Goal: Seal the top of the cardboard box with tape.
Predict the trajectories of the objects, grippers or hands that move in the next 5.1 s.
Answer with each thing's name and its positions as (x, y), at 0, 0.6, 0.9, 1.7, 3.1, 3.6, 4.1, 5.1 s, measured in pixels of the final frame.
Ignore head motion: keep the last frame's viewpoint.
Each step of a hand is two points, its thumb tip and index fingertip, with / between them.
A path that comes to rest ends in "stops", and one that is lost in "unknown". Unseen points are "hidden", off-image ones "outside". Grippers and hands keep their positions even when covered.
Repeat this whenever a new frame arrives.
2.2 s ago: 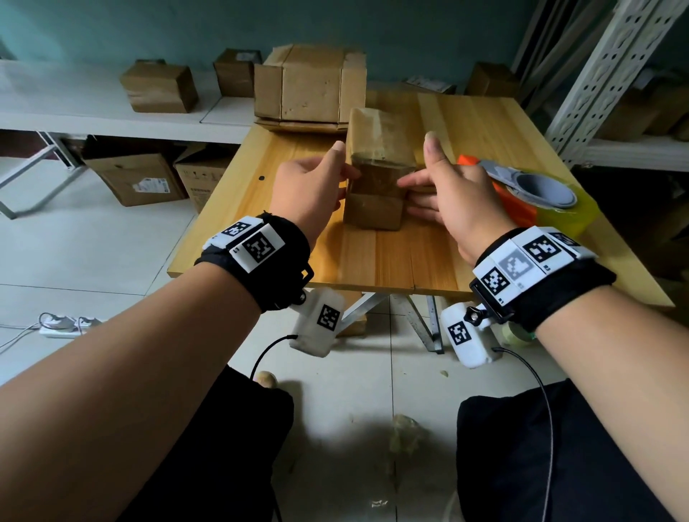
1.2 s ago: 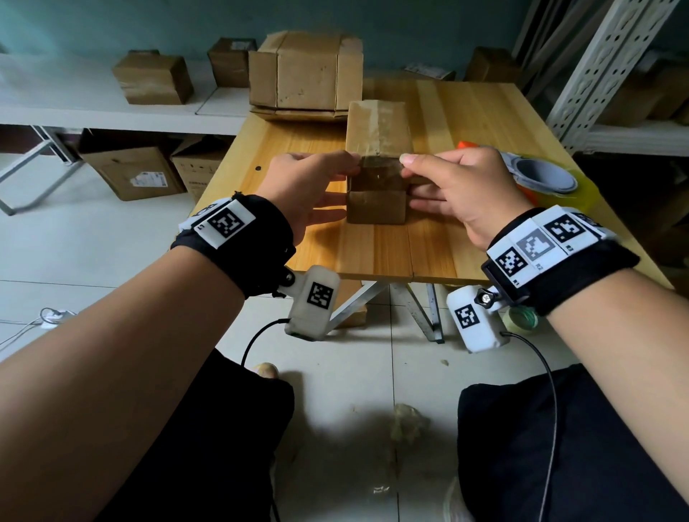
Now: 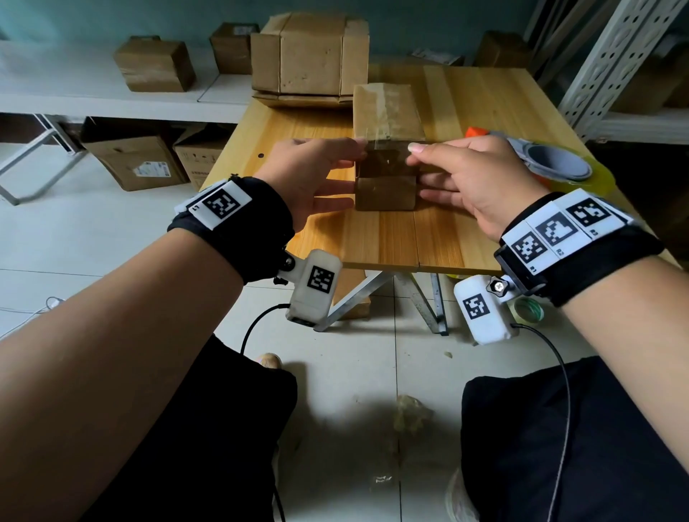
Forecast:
small taped cardboard box: (386, 146) (387, 147) (386, 149) (389, 148) (385, 144) (406, 125) (378, 128) (397, 136)
left hand: (366, 141)/(363, 153) (367, 149)/(356, 156) (365, 150)/(351, 155) (366, 160)/(350, 160) (363, 147)/(341, 131) (387, 102)/(354, 110) (388, 74)/(347, 78) (379, 71)/(383, 83)
right hand: (414, 147)/(409, 162) (412, 150)/(415, 156) (412, 154)/(416, 155) (419, 159)/(426, 162) (408, 142)/(420, 109) (399, 104)/(435, 82) (391, 103)/(410, 82) (403, 84)/(409, 83)

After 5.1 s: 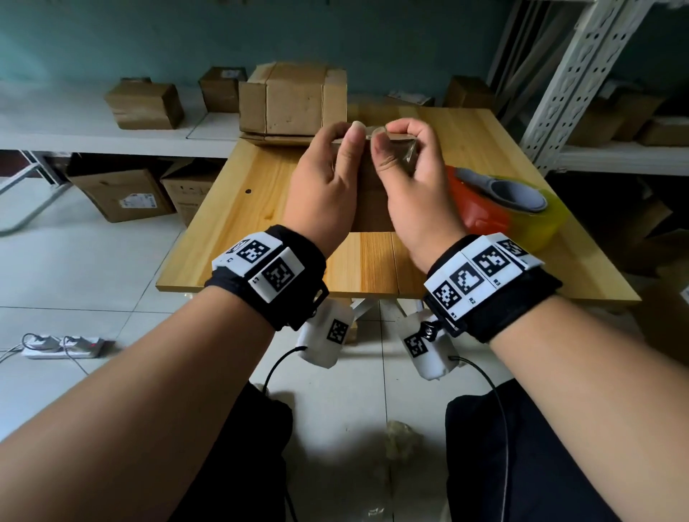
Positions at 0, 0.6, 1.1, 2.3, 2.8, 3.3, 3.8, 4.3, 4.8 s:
small taped cardboard box: (372, 178) (389, 142) (373, 146) (376, 168) (374, 174) (363, 173) (366, 162) (384, 158) (371, 163)
left hand: (354, 125)/(358, 132) (343, 107)/(358, 120) (388, 131)/(321, 116) (291, 97)/(298, 171) (377, 143)/(344, 142) (368, 147)/(320, 124) (375, 172)/(328, 116) (395, 161)/(327, 111) (324, 134)/(324, 128)
right hand: (375, 135)/(381, 132) (445, 91)/(419, 78) (435, 111)/(419, 94) (393, 132)/(408, 138) (399, 120)/(403, 129) (396, 127)/(398, 159) (396, 127)/(421, 129) (397, 130)/(440, 129) (419, 133)/(421, 128)

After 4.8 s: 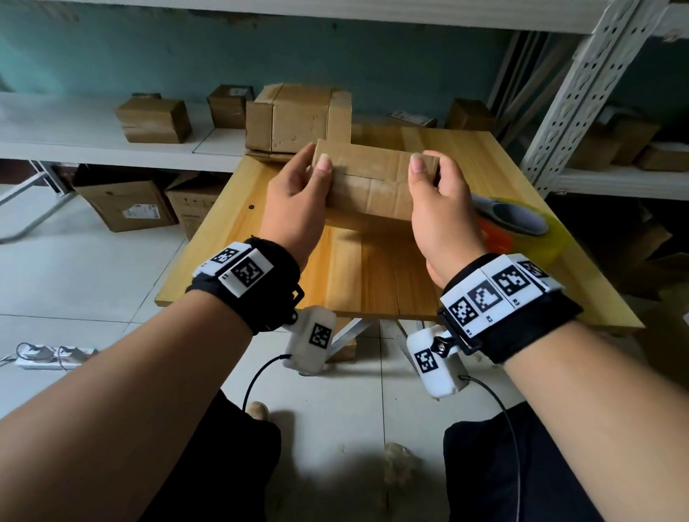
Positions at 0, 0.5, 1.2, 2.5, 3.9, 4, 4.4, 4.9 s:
small taped cardboard box: (374, 184) (363, 203) (350, 195) (348, 204) (371, 190) stops
left hand: (328, 156)/(328, 149) (350, 166)/(339, 202) (310, 161)/(314, 175) (342, 171)/(332, 198) (414, 191)/(431, 202) (426, 189)/(441, 206) (476, 193)/(424, 187) (473, 186)/(446, 205)
right hand: (422, 157)/(423, 152) (383, 182)/(415, 173) (348, 216)/(385, 181) (357, 214)/(371, 167) (414, 192)/(395, 177) (425, 192)/(404, 180) (464, 229)/(470, 208) (461, 213)/(484, 201)

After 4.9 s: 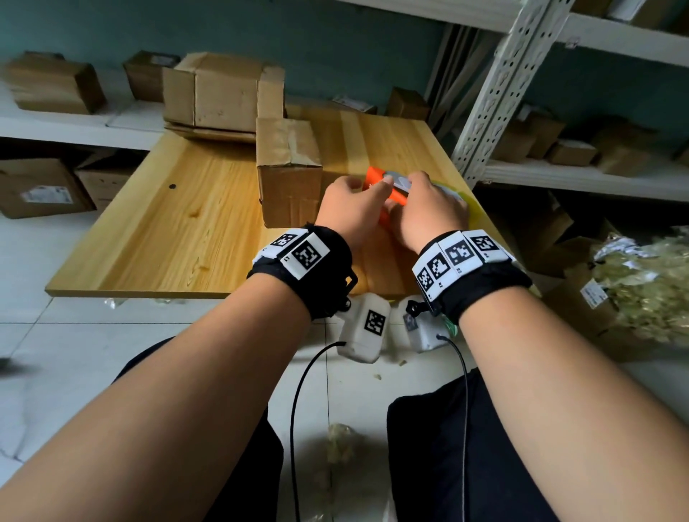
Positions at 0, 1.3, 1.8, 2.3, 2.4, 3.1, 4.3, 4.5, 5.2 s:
orange tape dispenser with tape roll: (415, 198) (388, 192) (370, 194) (384, 190) (380, 191) (376, 203) (365, 214) (366, 207) (372, 211)
left hand: (398, 167)/(376, 187) (354, 129)/(355, 167) (332, 161)/(338, 172) (351, 163)/(356, 168) (352, 164)/(355, 167) (355, 172)/(346, 167) (339, 197)/(332, 206) (339, 191)/(339, 198) (347, 200)/(329, 200)
right hand: (390, 194)/(412, 183) (378, 164)/(391, 167) (365, 177)/(368, 157) (387, 168)/(388, 157) (386, 170)/(389, 160) (372, 164)/(373, 171) (351, 181)/(365, 175) (356, 166)/(371, 172) (362, 173)/(364, 173)

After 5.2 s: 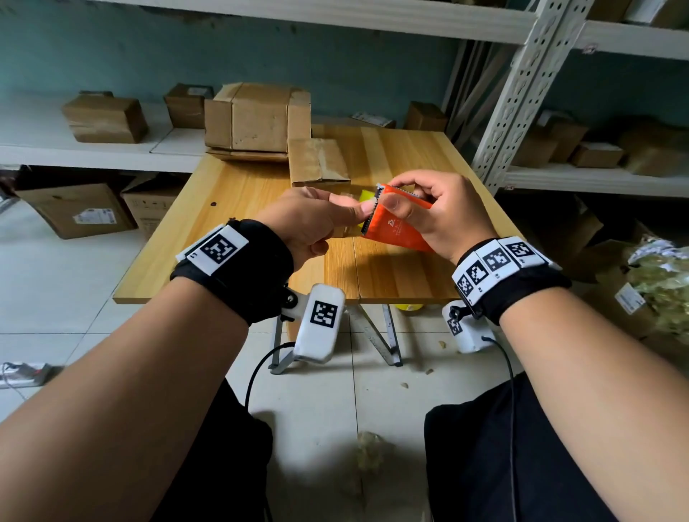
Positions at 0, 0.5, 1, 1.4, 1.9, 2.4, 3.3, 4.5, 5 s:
orange tape dispenser with tape roll: (401, 220) (400, 223) (406, 218) (410, 223) (415, 229) (424, 227) (413, 239) (416, 240) (428, 232)
strip of clear tape: hidden (360, 218) (353, 203) (354, 207) (355, 213) (337, 203) (323, 223) (320, 219) (334, 207)
left hand: (377, 210)/(359, 211) (365, 208)/(339, 203) (336, 180)/(337, 186) (339, 179)/(338, 186) (341, 193)/(340, 198) (290, 171)/(290, 172) (271, 195)/(267, 199) (268, 183)/(265, 186) (277, 174)/(270, 166)
right hand: (391, 185)/(390, 185) (377, 211)/(389, 186) (383, 196)/(398, 186) (387, 201)/(404, 193) (393, 215)/(406, 197) (403, 211)/(413, 195) (380, 225)/(407, 209) (393, 254)/(406, 203) (407, 246)/(418, 195)

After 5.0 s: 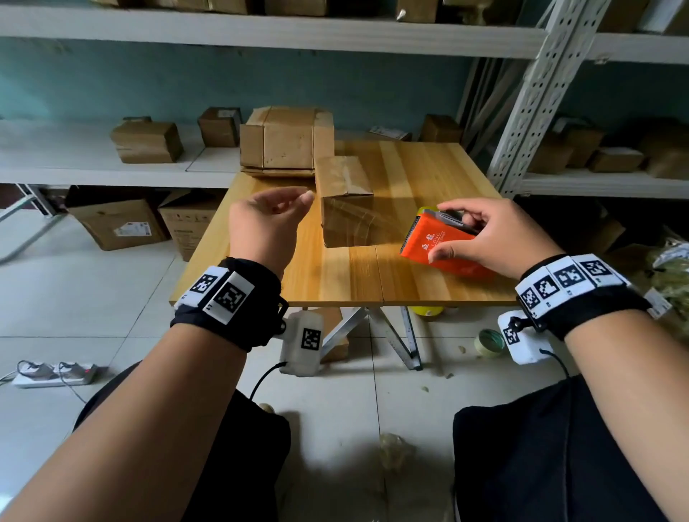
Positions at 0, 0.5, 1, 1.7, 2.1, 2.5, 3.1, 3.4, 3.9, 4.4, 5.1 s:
orange tape dispenser with tape roll: (446, 240) (438, 237) (429, 229) (435, 229) (432, 233) (431, 224) (423, 217) (406, 216) (401, 209) (411, 239) (430, 217)
strip of clear tape: (360, 220) (356, 216) (356, 211) (364, 211) (360, 211) (370, 206) (392, 215) (391, 212) (389, 206) (387, 198) (321, 198)
left hand: (310, 192)/(304, 185) (311, 184)/(307, 191) (316, 179)/(312, 187) (332, 183)/(324, 189) (330, 183)/(324, 184) (348, 187)/(342, 186) (403, 221)/(399, 224) (400, 222)/(399, 228) (400, 213)/(397, 221) (385, 189)/(384, 196) (295, 168)/(293, 173)
right hand: (427, 253)/(435, 206) (419, 243)/(434, 199) (409, 224)/(437, 192) (415, 223)/(438, 193) (412, 227)/(434, 195) (411, 216)/(439, 190) (406, 210)/(431, 196) (403, 211)/(422, 192) (407, 205)/(420, 202) (382, 215)/(408, 204) (397, 205)/(419, 186)

